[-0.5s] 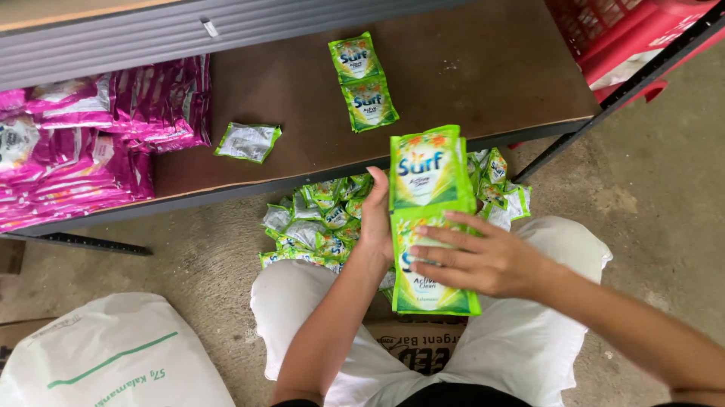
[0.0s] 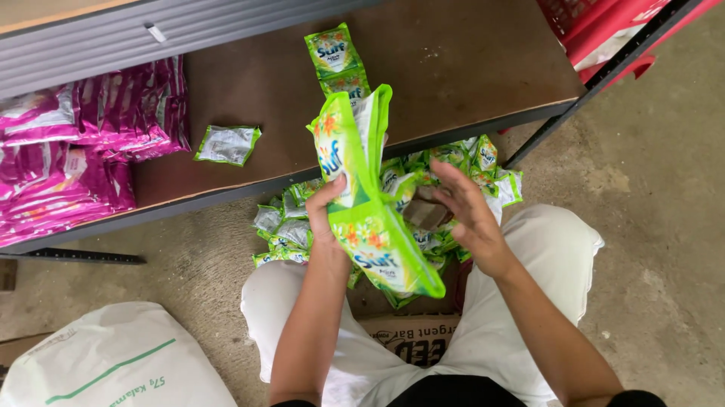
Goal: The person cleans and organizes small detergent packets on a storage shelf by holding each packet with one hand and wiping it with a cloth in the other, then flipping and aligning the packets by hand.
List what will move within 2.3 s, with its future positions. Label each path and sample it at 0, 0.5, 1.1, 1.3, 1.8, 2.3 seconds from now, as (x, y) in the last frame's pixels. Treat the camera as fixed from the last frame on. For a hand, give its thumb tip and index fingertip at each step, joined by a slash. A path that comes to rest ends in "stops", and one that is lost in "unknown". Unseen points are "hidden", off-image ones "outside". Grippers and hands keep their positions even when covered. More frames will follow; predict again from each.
folded strip of green Surf detergent packets: (366, 200) (362, 198) (376, 187) (392, 182) (487, 156) (456, 135)
left hand: (341, 179)/(366, 138) (338, 174)/(348, 153) (353, 169)/(353, 152) (343, 168)/(354, 151) (404, 180)/(438, 177) (390, 155)/(391, 150)
right hand: (449, 232)/(451, 166) (436, 237)/(422, 225) (452, 208)/(428, 195) (471, 184)/(455, 182) (530, 77)/(552, 85) (532, 71)/(527, 81)

